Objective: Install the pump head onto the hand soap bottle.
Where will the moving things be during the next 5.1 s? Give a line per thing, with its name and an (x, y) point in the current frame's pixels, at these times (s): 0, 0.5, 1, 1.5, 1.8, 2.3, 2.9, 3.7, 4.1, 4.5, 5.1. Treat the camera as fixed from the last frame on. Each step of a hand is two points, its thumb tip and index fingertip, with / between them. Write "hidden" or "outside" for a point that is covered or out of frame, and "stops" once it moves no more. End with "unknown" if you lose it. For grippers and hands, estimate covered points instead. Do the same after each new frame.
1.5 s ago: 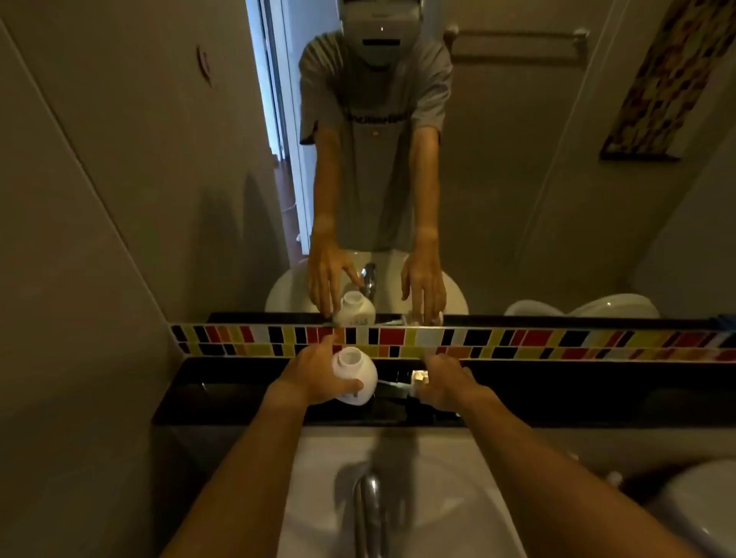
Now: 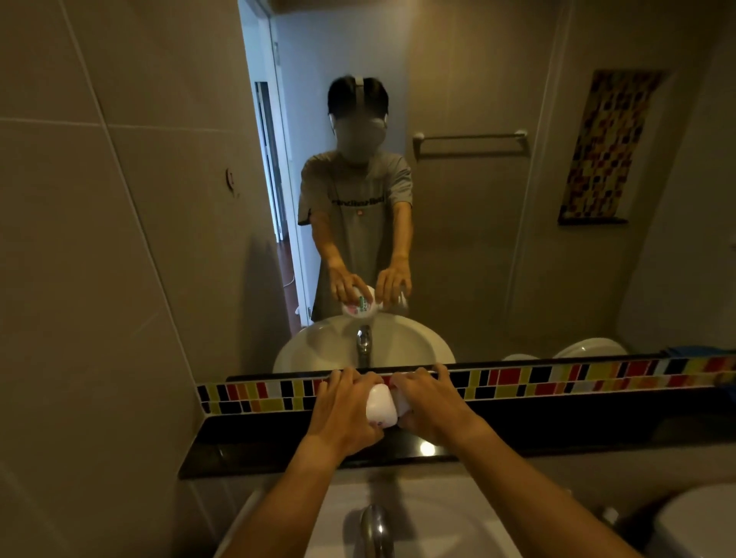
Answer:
white hand soap bottle: (377, 406) (375, 417) (372, 445) (367, 425) (373, 419) (380, 421) (389, 418) (392, 409) (390, 408) (395, 414) (399, 416)
white pump head: (404, 403) (413, 410) (398, 413) (384, 395) (387, 357) (391, 354) (397, 352) (388, 346) (383, 344) (394, 346) (400, 347)
left hand: (387, 426)/(381, 379) (391, 429)/(370, 383) (389, 466)/(369, 419) (394, 448)/(360, 401) (391, 424)/(367, 392) (382, 419)/(383, 397) (406, 416)/(386, 390) (407, 405)/(389, 387) (403, 402)/(383, 378) (407, 411)/(396, 388) (408, 413)/(400, 391)
right hand: (393, 419)/(387, 382) (402, 426)/(393, 396) (398, 430)/(387, 402) (365, 365)/(379, 355) (383, 377)/(374, 370) (394, 370)/(375, 364) (379, 367)/(380, 370) (387, 355)/(383, 362) (381, 363)/(385, 355) (393, 363)/(382, 369) (417, 335)/(392, 343)

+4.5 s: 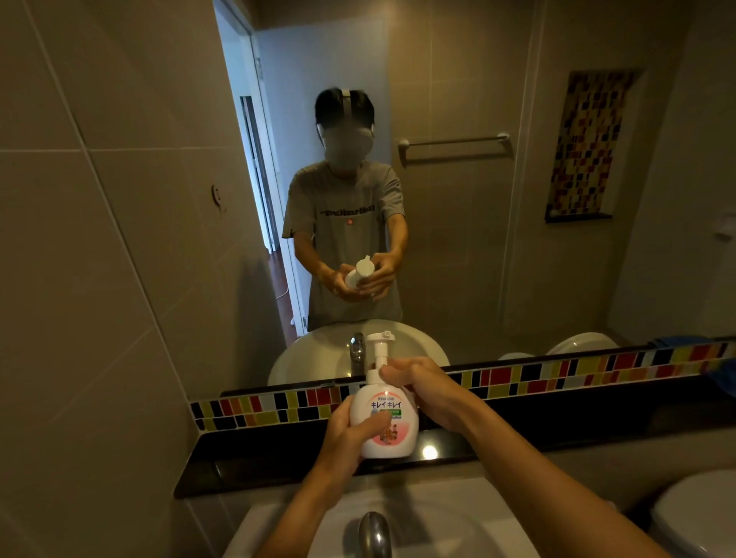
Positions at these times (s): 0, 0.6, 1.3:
white hand soap bottle: (384, 420) (388, 422) (395, 432)
white pump head: (381, 353) (386, 353) (393, 361)
right hand: (381, 369)/(371, 376) (402, 341)/(379, 350) (400, 334)/(373, 356)

